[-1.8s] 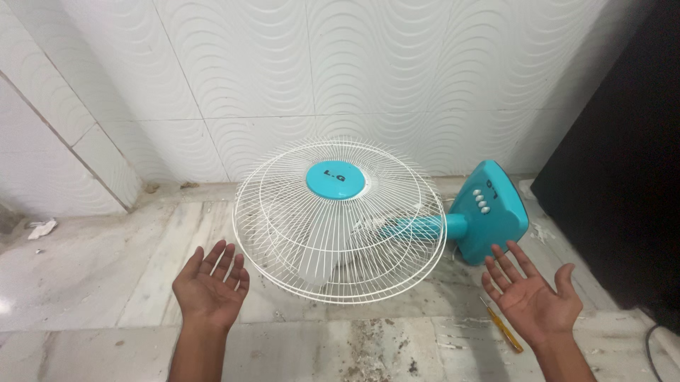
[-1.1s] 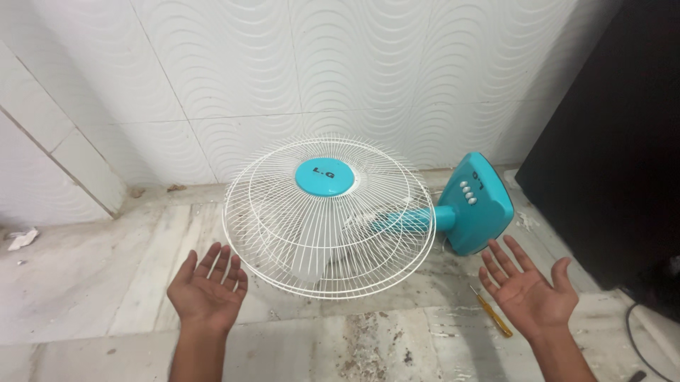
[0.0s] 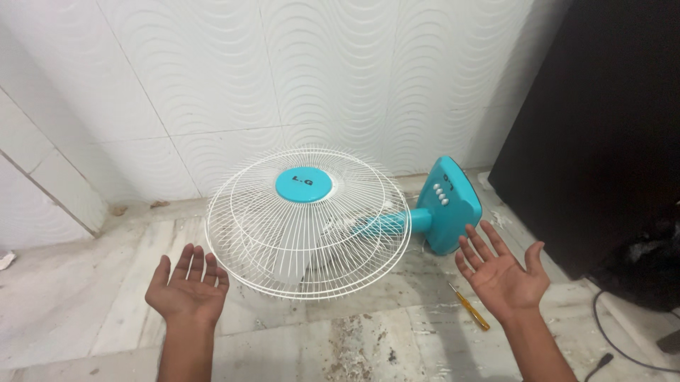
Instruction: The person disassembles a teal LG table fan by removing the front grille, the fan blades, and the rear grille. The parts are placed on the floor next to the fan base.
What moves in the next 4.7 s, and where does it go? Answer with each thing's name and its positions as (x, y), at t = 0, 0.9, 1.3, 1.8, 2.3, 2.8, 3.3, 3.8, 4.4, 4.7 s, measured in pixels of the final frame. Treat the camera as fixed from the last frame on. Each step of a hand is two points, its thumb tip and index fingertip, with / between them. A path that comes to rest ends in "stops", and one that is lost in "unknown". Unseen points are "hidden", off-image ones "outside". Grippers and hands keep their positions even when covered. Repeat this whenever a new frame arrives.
white wire front grille with teal cap: (306, 209) (306, 209) (306, 209) (305, 209) (303, 206) (305, 209) (301, 209) (309, 215) (320, 202) (304, 164)
left hand: (165, 259)/(191, 248) (155, 244)/(183, 240) (179, 217)/(197, 216) (199, 206)/(207, 206) (209, 204)/(198, 208) (210, 206)/(199, 210) (210, 220)/(184, 219) (214, 273)/(180, 251) (202, 243)/(190, 228) (178, 178)/(209, 205)
right hand: (547, 239)/(482, 225) (521, 245)/(474, 240) (494, 233)/(478, 221) (421, 203)/(415, 194) (388, 205)/(410, 200) (383, 209)/(408, 202) (391, 206)/(410, 193) (429, 190)/(425, 189) (449, 163)/(443, 170) (446, 127)/(436, 117)

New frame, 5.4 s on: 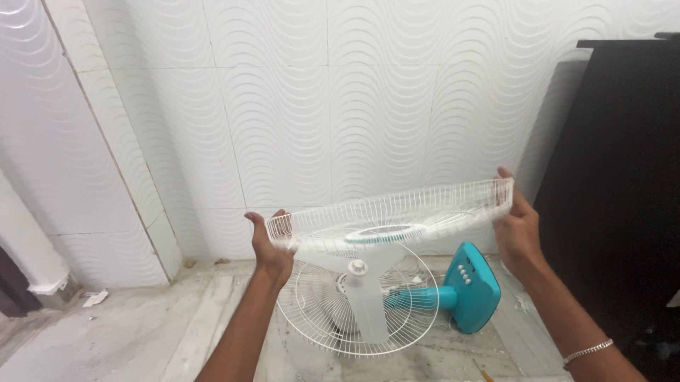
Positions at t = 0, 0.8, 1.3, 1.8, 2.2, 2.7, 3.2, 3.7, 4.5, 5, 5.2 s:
white wire front grille with teal cap: (389, 218) (386, 284) (370, 283) (298, 256) (240, 276) (194, 287) (175, 316) (211, 342) (216, 339) (217, 343) (219, 343)
left hand: (246, 215)/(284, 212) (292, 262)/(283, 244) (271, 260)/(267, 246) (199, 259)/(189, 246) (141, 300)/(127, 290) (104, 350)/(84, 346) outside outside (239, 337)/(228, 330) (254, 336)/(227, 340) (254, 339)/(231, 340)
right hand: (492, 218)/(500, 174) (502, 244)/(482, 234) (482, 255)/(471, 246) (452, 273)/(443, 265) (460, 280)/(450, 275) (493, 310)/(479, 307) (508, 343)/(491, 339) (496, 340)/(481, 341) (469, 331)/(454, 330) (450, 280)/(458, 263) (445, 278)/(460, 259)

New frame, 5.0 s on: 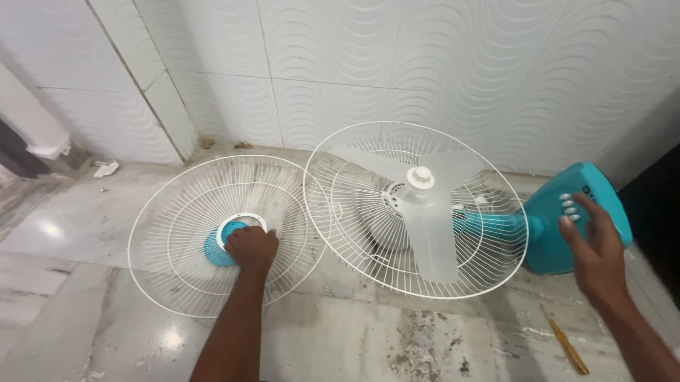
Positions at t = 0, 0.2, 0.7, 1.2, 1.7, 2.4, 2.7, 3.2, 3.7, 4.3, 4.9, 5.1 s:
teal table fan with blades and rear grille: (454, 216) (454, 216) (454, 216) (454, 216) (454, 216) (454, 216) (454, 216) (454, 216) (452, 215) (448, 218) (440, 216) (439, 218)
left hand: (274, 230)/(244, 230) (274, 234)/(249, 231) (269, 236)/(256, 238) (269, 237)/(258, 239) (267, 237)/(255, 227) (268, 209)/(250, 201) (285, 200)/(270, 181) (310, 197)/(279, 181) (331, 195)/(308, 191) (325, 233)/(311, 197) (323, 215)/(309, 202) (319, 219)/(311, 206)
right hand: (564, 220)/(578, 195) (542, 210)/(570, 185) (552, 221)/(597, 176) (549, 221)/(597, 176) (548, 223)/(597, 175) (541, 230)/(595, 183) (544, 255)/(601, 201) (545, 277)/(563, 250) (544, 287)/(556, 266) (611, 257)/(665, 238) (591, 271)/(611, 268) (588, 274)/(620, 260)

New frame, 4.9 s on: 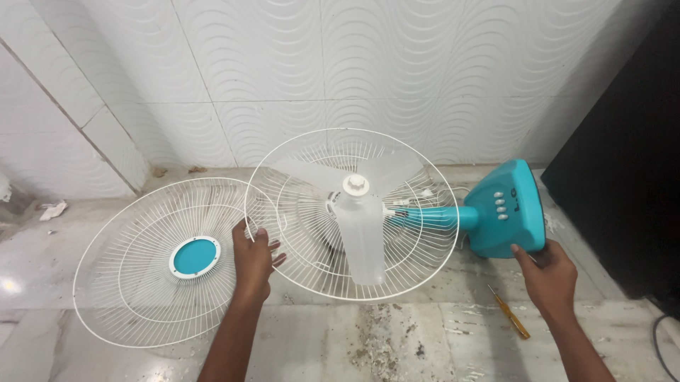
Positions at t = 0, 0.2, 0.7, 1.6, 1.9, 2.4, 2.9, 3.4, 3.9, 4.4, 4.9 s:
teal table fan with blades and rear grille: (388, 215) (387, 218) (388, 221) (388, 216) (379, 186) (363, 173) (373, 176) (379, 175) (386, 188) (398, 197) (391, 194)
left hand: (262, 232)/(250, 220) (261, 236)/(254, 224) (254, 222)/(246, 231) (242, 184)/(257, 197) (215, 95)/(234, 114) outside/(265, 24) outside/(365, 10) (390, 16)/(379, 10) (407, 27)/(388, 19) (377, 49)/(353, 10) (255, 129)/(264, 122)
right hand: (515, 249)/(533, 244) (512, 253)/(538, 235) (500, 213)/(526, 195) (500, 223)/(527, 205) (487, 231)/(508, 223) (416, 261)/(427, 253) (381, 260)/(383, 258) (365, 256)/(363, 262) (446, 241)/(438, 247) (522, 225)/(507, 229) (587, 159)/(601, 139)

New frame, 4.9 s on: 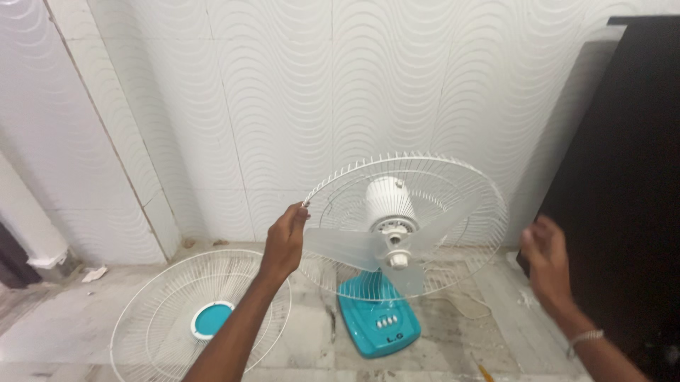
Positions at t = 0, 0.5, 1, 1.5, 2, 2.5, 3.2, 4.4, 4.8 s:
teal table fan with blades and rear grille: (392, 255) (396, 251) (397, 249) (392, 248) (388, 235) (385, 228) (381, 226) stops
left hand: (303, 208)/(306, 204) (301, 212)/(315, 214) (297, 211)/(314, 207) (293, 197)/(314, 200) (296, 180)/(312, 190) (294, 176)/(307, 188) (291, 176)/(295, 186) (303, 224)/(280, 201) (317, 163)/(286, 135)
right hand: (526, 233)/(538, 221) (513, 209)/(485, 210) (521, 215)/(483, 223) (514, 218)/(483, 233) (499, 185)/(475, 214) (484, 171)/(464, 204) (475, 187)/(463, 196) (469, 190)/(464, 203) (465, 197)/(462, 203)

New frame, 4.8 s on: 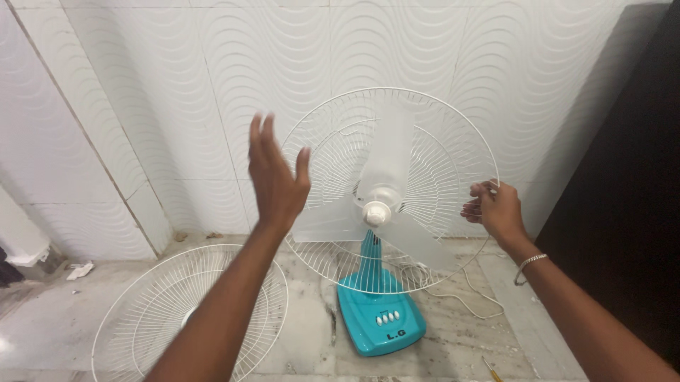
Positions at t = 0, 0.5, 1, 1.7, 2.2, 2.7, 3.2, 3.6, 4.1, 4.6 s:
teal table fan with blades and rear grille: (378, 223) (382, 228) (381, 230) (390, 238) (378, 237) (368, 234) (374, 234) (384, 248) (385, 256) (391, 262)
left hand: (306, 149)/(268, 116) (378, 95)/(354, 93) (362, 102)/(343, 126) (325, 104)/(312, 134) (280, 127)/(278, 155) (255, 138)/(260, 166) (239, 203)/(253, 228) (255, 236)/(269, 258) (264, 254)/(279, 275) (268, 260)/(281, 271)
right hand: (475, 186)/(471, 193) (482, 197)/(477, 202) (476, 237)/(475, 231) (505, 226)/(501, 223) (476, 316)/(484, 323) (453, 297)/(467, 291) (486, 251)/(501, 237) (491, 246)/(505, 229) (489, 254)/(510, 229) (494, 266)/(522, 249)

